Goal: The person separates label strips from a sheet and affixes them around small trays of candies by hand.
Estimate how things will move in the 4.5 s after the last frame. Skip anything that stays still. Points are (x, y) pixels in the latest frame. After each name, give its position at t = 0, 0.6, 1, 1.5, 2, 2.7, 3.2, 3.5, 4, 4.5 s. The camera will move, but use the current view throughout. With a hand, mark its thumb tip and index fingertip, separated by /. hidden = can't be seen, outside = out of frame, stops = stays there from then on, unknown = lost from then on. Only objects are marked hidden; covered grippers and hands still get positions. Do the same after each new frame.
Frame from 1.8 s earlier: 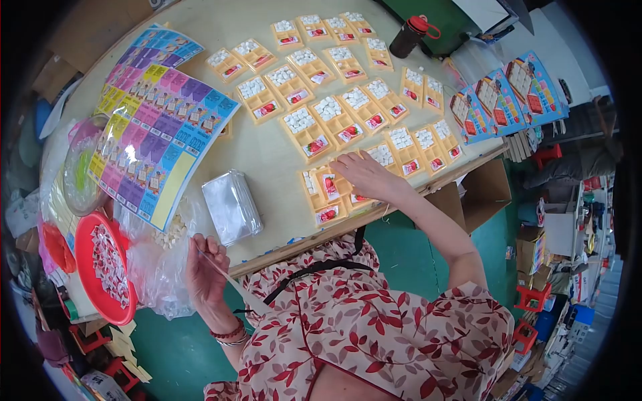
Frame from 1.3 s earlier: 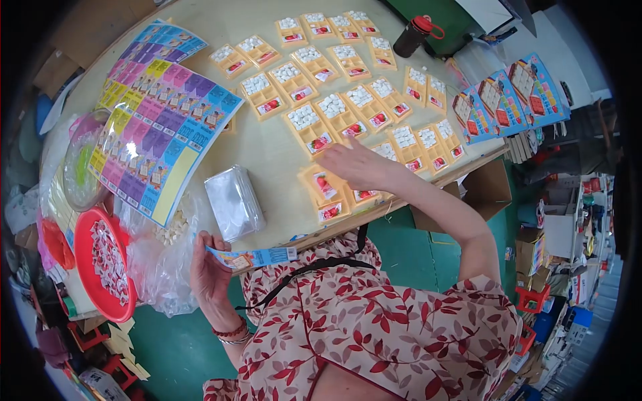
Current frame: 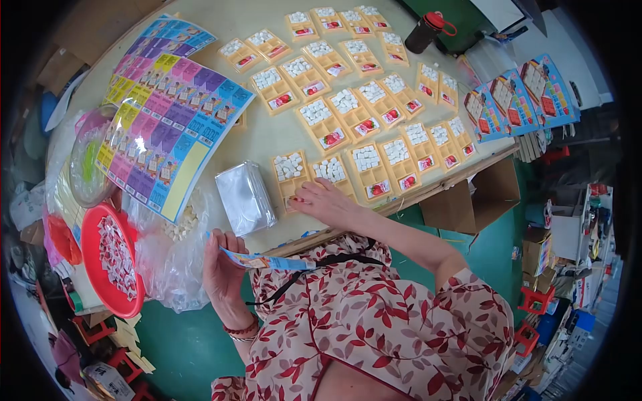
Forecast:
blue label strip: (266, 262) (260, 257) (261, 256) (261, 252) (261, 251) (260, 246) (250, 256) (253, 255) (248, 260) (248, 259)
left hand: (212, 235)/(220, 247) (208, 242)/(215, 250) (208, 243)/(216, 252) (206, 238)/(214, 244) (210, 240)/(216, 243) (210, 231)/(219, 235) (203, 246)/(211, 250) (200, 243)/(207, 247) (195, 253)/(203, 256) (194, 253)/(203, 255)
right hand: (310, 211)/(295, 203) (311, 217)/(298, 206) (308, 217)/(295, 205) (331, 215)/(333, 203) (289, 210)/(282, 182) (368, 206)/(369, 201) (346, 206)/(349, 200) (337, 209)/(340, 201) (305, 214)/(299, 194) (290, 193)/(285, 171)

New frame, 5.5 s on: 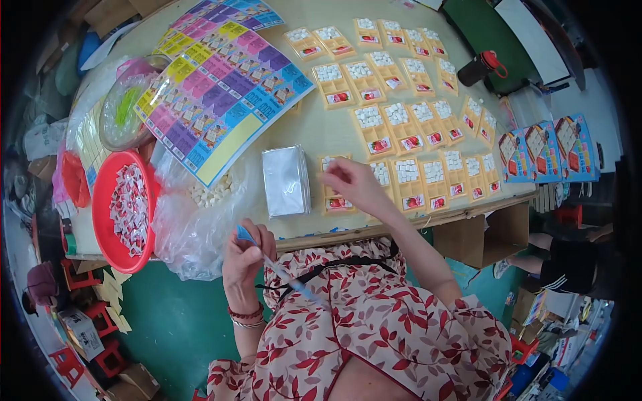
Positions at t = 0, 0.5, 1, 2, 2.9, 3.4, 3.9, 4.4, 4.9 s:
blue label strip: (276, 267) (262, 241) (260, 237) (274, 226) (281, 212) (282, 195) (281, 193) stops
left hand: (263, 247)/(253, 244) (247, 199)/(253, 214) (236, 199)/(242, 210) (234, 193)/(242, 200) (243, 204)/(244, 201) (262, 189)/(258, 191) (265, 190)/(257, 193) (265, 191)/(256, 194) (260, 193)/(251, 194)
right hand: (324, 177)/(327, 181) (296, 180)/(310, 182) (300, 181)/(305, 180) (298, 179)/(311, 180) (311, 188)/(297, 180) (307, 190)/(312, 185) (300, 191)/(312, 184) (298, 191)/(312, 173) (297, 189)/(312, 166)

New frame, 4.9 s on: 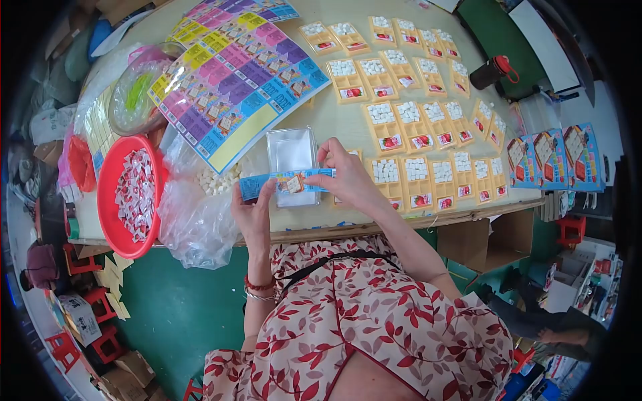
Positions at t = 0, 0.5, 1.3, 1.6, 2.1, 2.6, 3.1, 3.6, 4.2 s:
blue label strip: (288, 183) (289, 182) (360, 193) (356, 187) (347, 180) (339, 182) (346, 183) (360, 184) (345, 184)
yellow candy tray: (348, 176) (348, 176) (348, 176) (348, 176) (348, 176) (348, 171) (353, 171) (363, 172) (351, 171)
clear plastic lid: (293, 164) (294, 169) (361, 180) (356, 172) (352, 169) (349, 170) (353, 170) (365, 170) (352, 169)
left hand: (271, 181)/(262, 182) (272, 180)/(264, 180) (343, 192)/(339, 184) (352, 196)/(339, 179) (341, 190)/(327, 175) (339, 192)/(316, 179) (350, 190)/(324, 178) (355, 190)/(335, 175) (341, 192)/(325, 171)
right hand: (308, 179)/(325, 157) (308, 180)/(319, 170) (382, 194)/(382, 189) (365, 183)/(377, 166) (360, 178)/(374, 167) (354, 177)/(367, 164) (362, 176)/(373, 165) (382, 181)/(380, 176) (370, 180)/(372, 179)

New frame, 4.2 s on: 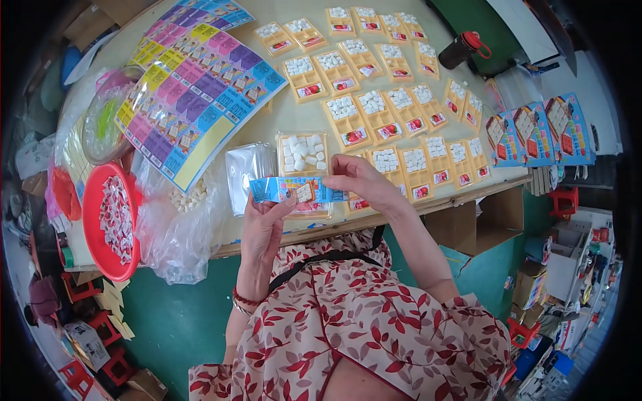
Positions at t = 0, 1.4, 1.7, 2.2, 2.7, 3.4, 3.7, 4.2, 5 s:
blue label strip: (299, 189) (287, 203) (293, 202) (304, 199) (297, 209) (320, 193) (318, 193) (318, 202) (316, 210)
yellow candy tray: (304, 175) (297, 186) (307, 181) (302, 179) (288, 190) (317, 180) (311, 180) (304, 183) (304, 190)
clear plastic lid: (304, 173) (296, 184) (306, 179) (302, 177) (288, 188) (317, 178) (311, 178) (304, 181) (304, 188)
left hand: (295, 200)/(278, 179) (273, 202)/(245, 181) (283, 206)/(250, 180) (285, 208)/(273, 188) (284, 208)/(278, 197) (312, 190)/(307, 184) (306, 190)/(301, 185) (299, 201)/(289, 190) (300, 208)/(292, 197)
right hand: (325, 183)/(328, 181) (305, 198)/(298, 178) (318, 196)/(311, 174) (313, 189)/(309, 167) (303, 202)/(296, 186) (327, 189)/(335, 172) (322, 186)/(332, 174) (334, 175)/(340, 174) (321, 191)/(328, 189)

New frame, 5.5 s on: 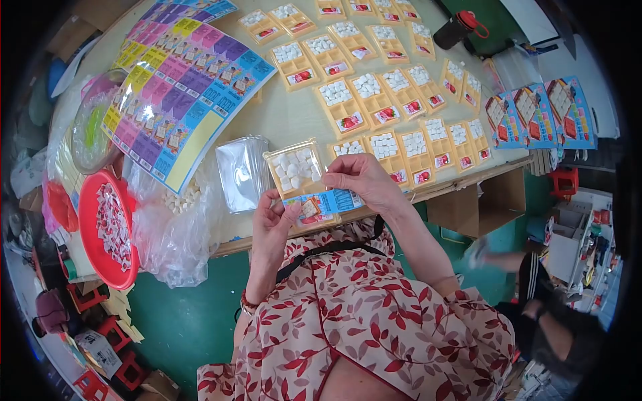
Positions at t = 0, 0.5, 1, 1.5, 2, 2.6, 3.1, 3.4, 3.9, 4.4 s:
blue label strip: (318, 205) (317, 205) (315, 193) (317, 182) (311, 182) (307, 172) (299, 169) (300, 170) (303, 173) (305, 173)
yellow candy tray: (302, 184) (304, 186) (305, 179) (312, 170) (306, 171) (310, 163) stops
clear plastic lid: (302, 182) (304, 184) (305, 177) (312, 169) (306, 169) (309, 161) stops
left hand: (297, 204)/(288, 193) (299, 205)/(291, 194) (301, 191)/(295, 185) (302, 182)/(284, 173) (311, 210)/(282, 188) (330, 222)/(330, 208) (303, 189)/(292, 170) (305, 190)/(293, 171) (307, 184)/(290, 163) (306, 185)/(292, 164)
right hand: (324, 179)/(325, 180) (325, 178)/(328, 180) (325, 173)/(336, 169) (327, 173)/(332, 167) (318, 172)/(322, 168) (309, 158)/(316, 153) (322, 146)/(320, 150) (307, 160)/(303, 164) (306, 161)/(305, 164) (306, 159)/(310, 166)

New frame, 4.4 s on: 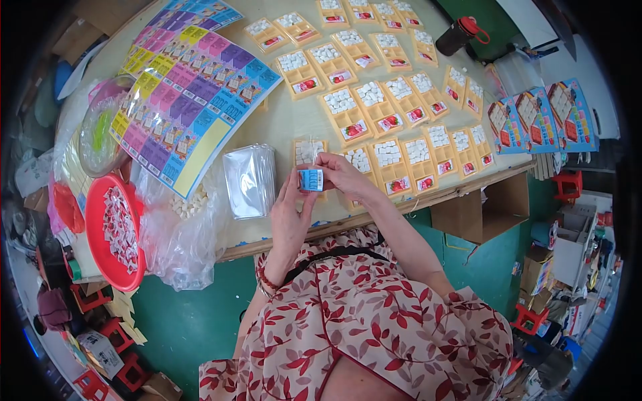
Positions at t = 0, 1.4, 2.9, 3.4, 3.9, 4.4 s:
blue label strip: (310, 180) (306, 181) (325, 187) (324, 192) (316, 197) (304, 202)
yellow candy tray: (311, 169) (303, 168) (317, 175) (315, 179) (306, 183) (297, 184)
clear plastic lid: (311, 167) (303, 167) (317, 173) (315, 177) (306, 181) (297, 182)
clear plastic lid: (314, 159) (225, 140) (247, 176) stops
left hand: (311, 192)/(297, 171) (309, 195)/(297, 177) (310, 167)/(293, 155) (315, 171)/(306, 166) (297, 168)/(303, 163) (288, 165)/(292, 155)
right hand: (311, 166)/(315, 173) (199, 121)/(212, 126) (333, 182)/(342, 169) (338, 183)/(339, 165) (341, 194)/(335, 187) (314, 193)/(307, 177)

